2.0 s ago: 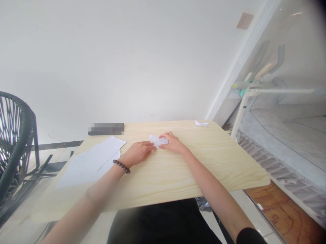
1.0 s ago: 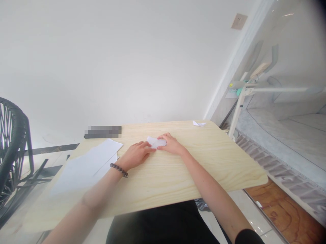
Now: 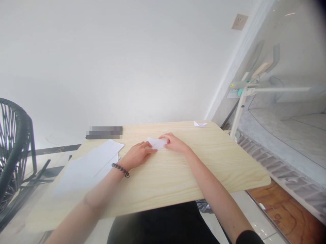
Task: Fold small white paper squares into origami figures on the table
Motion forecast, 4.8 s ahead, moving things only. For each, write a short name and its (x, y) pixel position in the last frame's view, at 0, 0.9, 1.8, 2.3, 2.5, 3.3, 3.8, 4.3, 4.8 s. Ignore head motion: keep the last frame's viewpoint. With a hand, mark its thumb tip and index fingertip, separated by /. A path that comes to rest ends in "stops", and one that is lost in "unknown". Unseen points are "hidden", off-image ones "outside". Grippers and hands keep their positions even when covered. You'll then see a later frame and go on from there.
right hand: (167, 146)/(160, 140) (161, 148)/(159, 139) (160, 149)/(159, 139) (166, 144)/(160, 139) (159, 150)/(158, 139) (159, 149)/(158, 141) (158, 151)/(157, 141) stops

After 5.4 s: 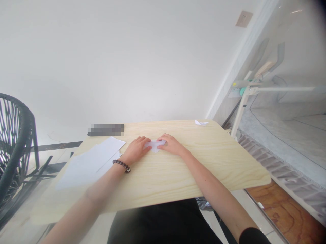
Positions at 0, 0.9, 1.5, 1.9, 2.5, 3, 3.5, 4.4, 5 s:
left hand: (150, 147)/(151, 143) (151, 147)/(153, 147) (151, 146)/(148, 150) (149, 146)/(149, 147) (150, 144)/(148, 134) (150, 143)/(143, 130) (152, 145)/(147, 134) (151, 146)/(152, 133) (151, 144)/(151, 144)
right hand: (159, 148)/(157, 142) (160, 144)/(158, 146) (162, 144)/(161, 145) (163, 145)/(163, 144) (161, 141)/(161, 141) (158, 142)/(159, 134) (156, 145)/(156, 142) (162, 139)/(162, 136) (157, 144)/(156, 139)

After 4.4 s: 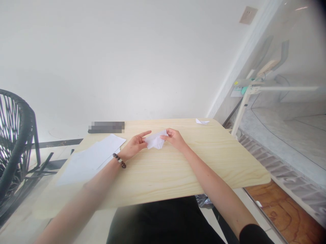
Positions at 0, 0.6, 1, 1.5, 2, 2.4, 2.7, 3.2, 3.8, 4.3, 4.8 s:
left hand: (151, 144)/(152, 131) (151, 142)/(151, 142) (151, 144)/(151, 143) (152, 144)/(151, 145) (149, 148)/(156, 141) (153, 145)/(152, 142) (151, 144)/(150, 143) (149, 144)/(153, 139) stops
right hand: (163, 137)/(162, 135) (158, 142)/(156, 137) (162, 145)/(155, 137) (158, 143)/(157, 144) (161, 140)/(158, 141) (159, 141)/(157, 142) (161, 144)/(157, 144) (163, 144)/(159, 143) (162, 143)/(160, 144) (160, 141)/(158, 141) (160, 141)/(160, 141)

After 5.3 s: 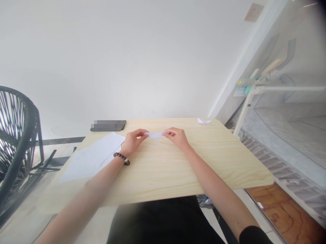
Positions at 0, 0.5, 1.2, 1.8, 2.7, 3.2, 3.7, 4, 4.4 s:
left hand: (149, 136)/(149, 133) (148, 143)/(152, 141) (150, 142)/(152, 141) (151, 140)/(152, 140) (149, 141)/(150, 138) (150, 141)/(150, 138) (150, 141)/(151, 138) (153, 143)/(156, 142) (152, 140)/(155, 139)
right hand: (165, 135)/(163, 134) (165, 142)/(163, 140) (163, 141)/(161, 141) (163, 140)/(160, 138) (162, 139)/(161, 135) (152, 142)/(159, 129) (164, 141)/(166, 129) (168, 140)/(165, 131) (160, 142)/(158, 139)

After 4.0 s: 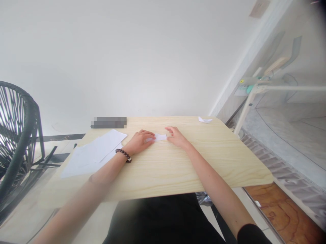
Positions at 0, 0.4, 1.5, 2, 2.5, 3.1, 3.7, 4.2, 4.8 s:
left hand: (153, 141)/(157, 139) (153, 138)/(155, 137) (150, 135)/(153, 133) (149, 134)/(150, 132) (152, 137)/(154, 133) (151, 135)/(152, 135) (151, 137)/(151, 128) (151, 136)/(152, 133) (153, 137)/(155, 136)
right hand: (168, 138)/(165, 129) (160, 140)/(158, 136) (161, 135)/(159, 136) (164, 133)/(162, 133) (162, 136)/(159, 135) (162, 135)/(163, 136) (163, 135)/(159, 133) (162, 135)/(160, 133) (165, 131)/(163, 131)

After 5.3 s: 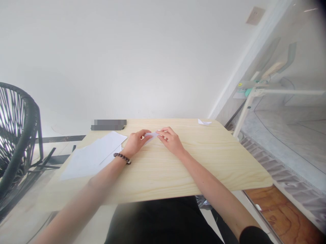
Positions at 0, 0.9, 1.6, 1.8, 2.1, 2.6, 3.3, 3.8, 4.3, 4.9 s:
folded white origami paper: (153, 135) (154, 137) (151, 145) (149, 145) (149, 145) (148, 148) (148, 149) stops
left hand: (151, 137)/(150, 133) (153, 138)/(156, 135) (153, 139)/(155, 140) (152, 138)/(154, 141) (152, 138)/(154, 141) (153, 139)/(154, 142) (153, 140)/(154, 143) (154, 141)/(154, 144) stops
right hand: (160, 138)/(157, 133) (160, 138)/(158, 137) (161, 138)/(157, 137) (160, 140)/(155, 138) (159, 139)/(157, 138) (158, 142)/(157, 141) (160, 143)/(156, 146) (160, 145)/(157, 148) stops

